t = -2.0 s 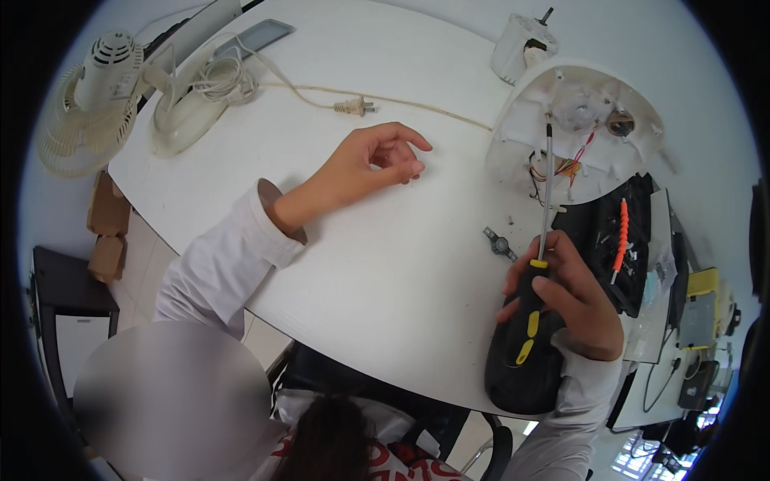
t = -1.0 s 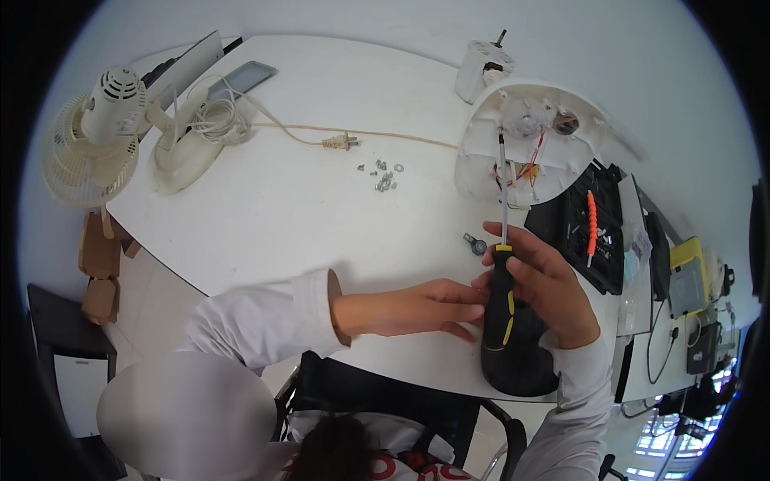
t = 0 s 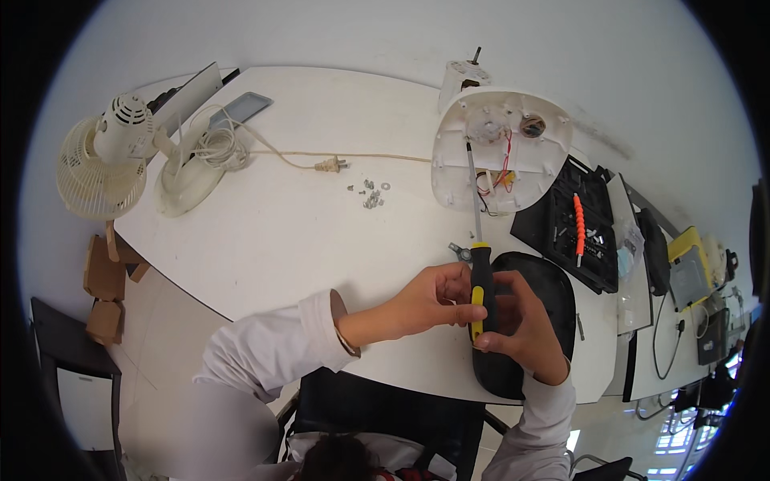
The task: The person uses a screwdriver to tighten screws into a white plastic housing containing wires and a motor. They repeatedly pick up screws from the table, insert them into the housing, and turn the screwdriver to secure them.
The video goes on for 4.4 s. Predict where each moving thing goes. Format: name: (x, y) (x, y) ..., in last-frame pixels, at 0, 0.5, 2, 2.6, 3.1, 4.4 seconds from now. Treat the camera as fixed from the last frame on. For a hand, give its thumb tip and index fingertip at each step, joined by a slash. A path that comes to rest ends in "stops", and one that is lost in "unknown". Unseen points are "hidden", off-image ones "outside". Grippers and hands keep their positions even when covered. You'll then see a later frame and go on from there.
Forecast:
black and yellow screwdriver: (480, 247) (483, 246) (477, 241) (516, 250) (525, 251) (521, 254)
left hand: (478, 314)/(487, 291) (465, 264)/(480, 275) (436, 185)/(428, 168) (477, 144)/(467, 123) (483, 148)/(468, 126) (486, 145)/(467, 127)
right hand: (469, 341)/(486, 284) (495, 329)/(485, 292) (492, 309)/(464, 303) (511, 318)/(532, 292) (519, 305)/(543, 287) (521, 283)/(516, 286)

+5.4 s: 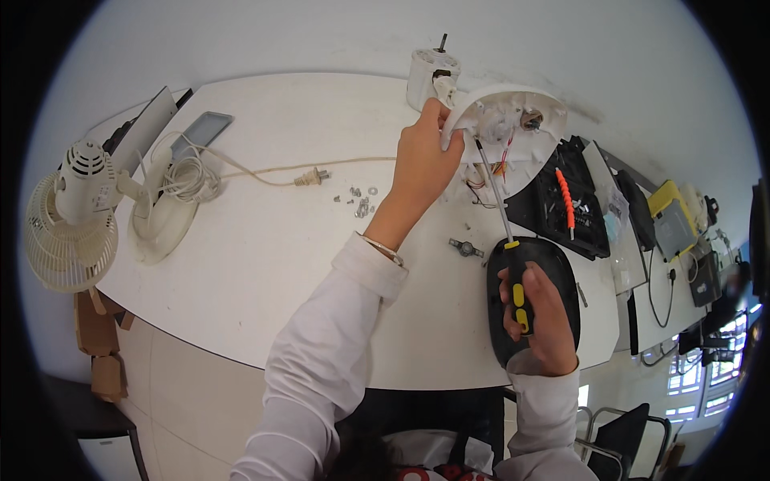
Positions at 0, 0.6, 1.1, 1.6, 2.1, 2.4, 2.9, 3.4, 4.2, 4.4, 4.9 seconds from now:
black and yellow screwdriver: (511, 244) (518, 242) (517, 242) (502, 244) (517, 240) (509, 242) (518, 239) (506, 239) (515, 237) (496, 239) (505, 242)
right hand: (528, 270)/(505, 277) (537, 261)/(508, 275) (526, 266)/(521, 268) (524, 270)/(491, 271) (539, 272)/(513, 276) (534, 266)/(504, 271) (533, 259)/(523, 272) (531, 254)/(502, 271) (548, 258)/(523, 264) (517, 266)/(504, 259) (530, 267)/(503, 277)

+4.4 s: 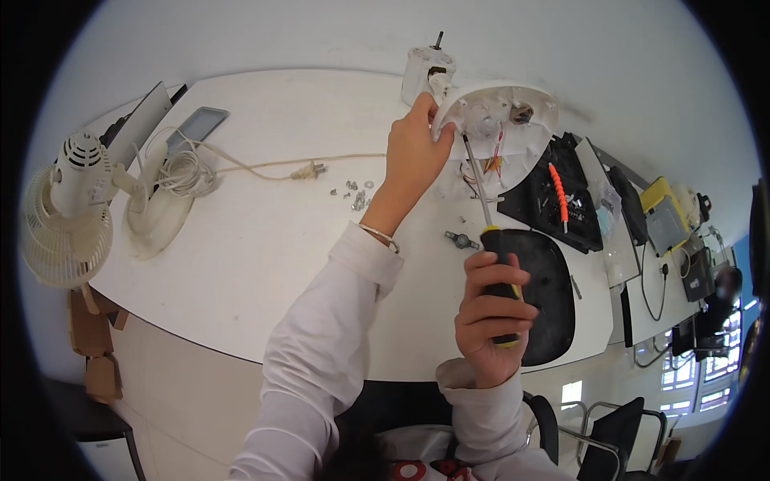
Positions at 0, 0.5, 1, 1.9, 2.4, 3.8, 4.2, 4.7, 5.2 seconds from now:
black and yellow screwdriver: (491, 231) (499, 234) (506, 230) (494, 231) (489, 230) (470, 236) (476, 236) (476, 233) (468, 234)
right hand: (512, 258)/(499, 249) (524, 259)/(498, 269) (530, 255)/(509, 260) (520, 253)/(500, 251) (512, 257)/(500, 252) (487, 260)/(463, 249) (497, 258)/(470, 253) (494, 258)/(492, 242) (483, 257)/(463, 250)

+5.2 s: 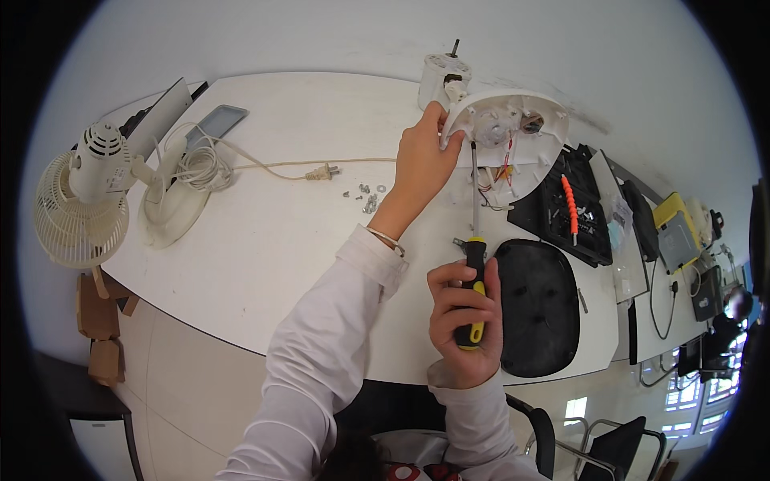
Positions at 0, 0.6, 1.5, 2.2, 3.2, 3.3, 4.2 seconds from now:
black and yellow screwdriver: (475, 240) (484, 241) (483, 242) (475, 240) (478, 298) stops
left hand: (462, 133)/(443, 126) (460, 132)/(441, 127) (460, 131)/(442, 125) (460, 133)/(442, 128) (338, 194)/(339, 185) (341, 195)/(341, 187) (336, 197)/(339, 193)
right hand: (489, 264)/(469, 256) (502, 264)/(479, 259) (503, 266)/(472, 259) (487, 268)/(471, 258) (494, 313)/(460, 316) (496, 313)/(462, 315) (496, 311)/(465, 312)

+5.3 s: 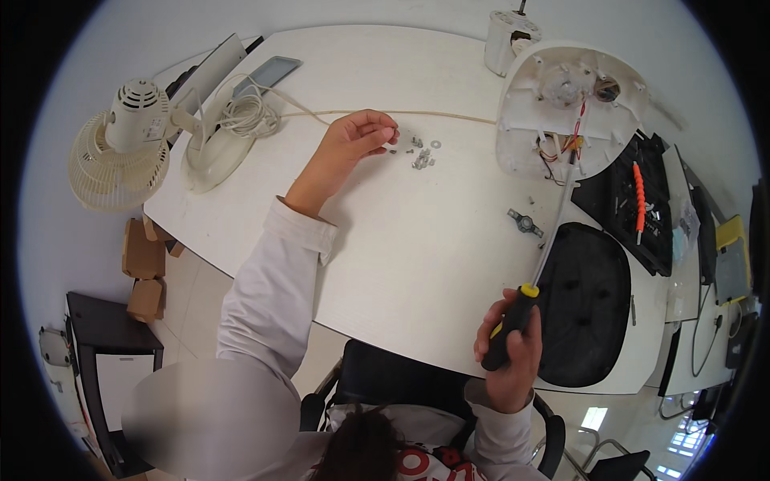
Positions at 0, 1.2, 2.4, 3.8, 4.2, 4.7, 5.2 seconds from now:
black and yellow screwdriver: (529, 290) (479, 295) (471, 298) (639, 307) (710, 294) (688, 328) (696, 395)
small metal screw: (396, 132) (412, 185) (397, 202) (597, 150) (622, 171) (651, 199) (694, 262)
left hand: (392, 138)/(392, 133) (407, 188)/(403, 179) (389, 209)/(393, 200) (427, 150)/(432, 127) (555, 109)/(536, 35) (555, 116)/(549, 54) (533, 313)/(546, 315)
right hand: (514, 328)/(508, 293) (482, 332)/(496, 301) (478, 333)/(487, 304) (623, 367)/(662, 364) unknown

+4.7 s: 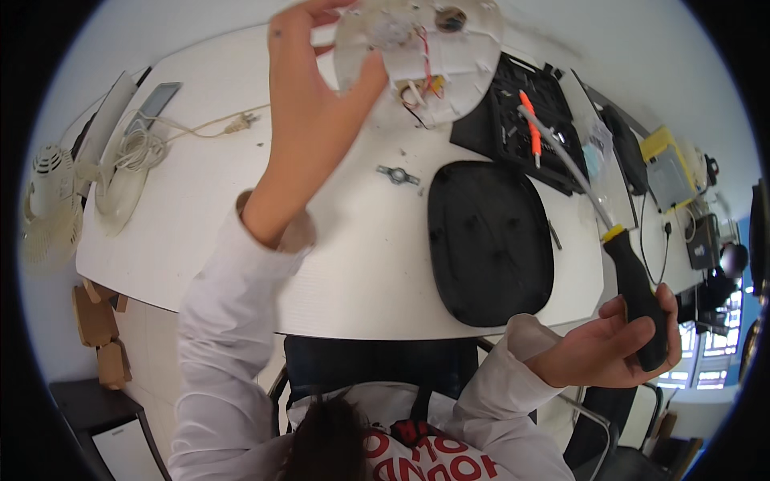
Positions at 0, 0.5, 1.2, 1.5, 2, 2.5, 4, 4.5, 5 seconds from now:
black and yellow screwdriver: (614, 233) (659, 303) (656, 318) (657, 319) (653, 320) (669, 341) (662, 340) (665, 344) (665, 348)
black plastic base cover: (491, 242) (499, 246) (531, 266) (543, 257) (540, 263) (566, 273) (546, 243) (537, 260) (578, 273)
small metal screw: (520, 108) (607, 167) (613, 188) (617, 193) (617, 199) hidden hidden hidden hidden
left hand: (375, 57)/(350, 1) (432, 262)/(447, 261) (496, 330)/(504, 325) (517, 319)/(522, 318) (524, 335)/(528, 332) (541, 354)/(539, 353) (518, 306)/(537, 305) (522, 339)/(527, 336) (559, 340)/(563, 336)
right hand: (650, 326)/(676, 317) (672, 377)/(676, 370) (669, 388)/(673, 380) (668, 387)/(673, 380) (666, 384)/(670, 379) (675, 409)/(678, 394) (670, 406)/(674, 396) (671, 412)/(675, 399) (669, 418)/(676, 401)

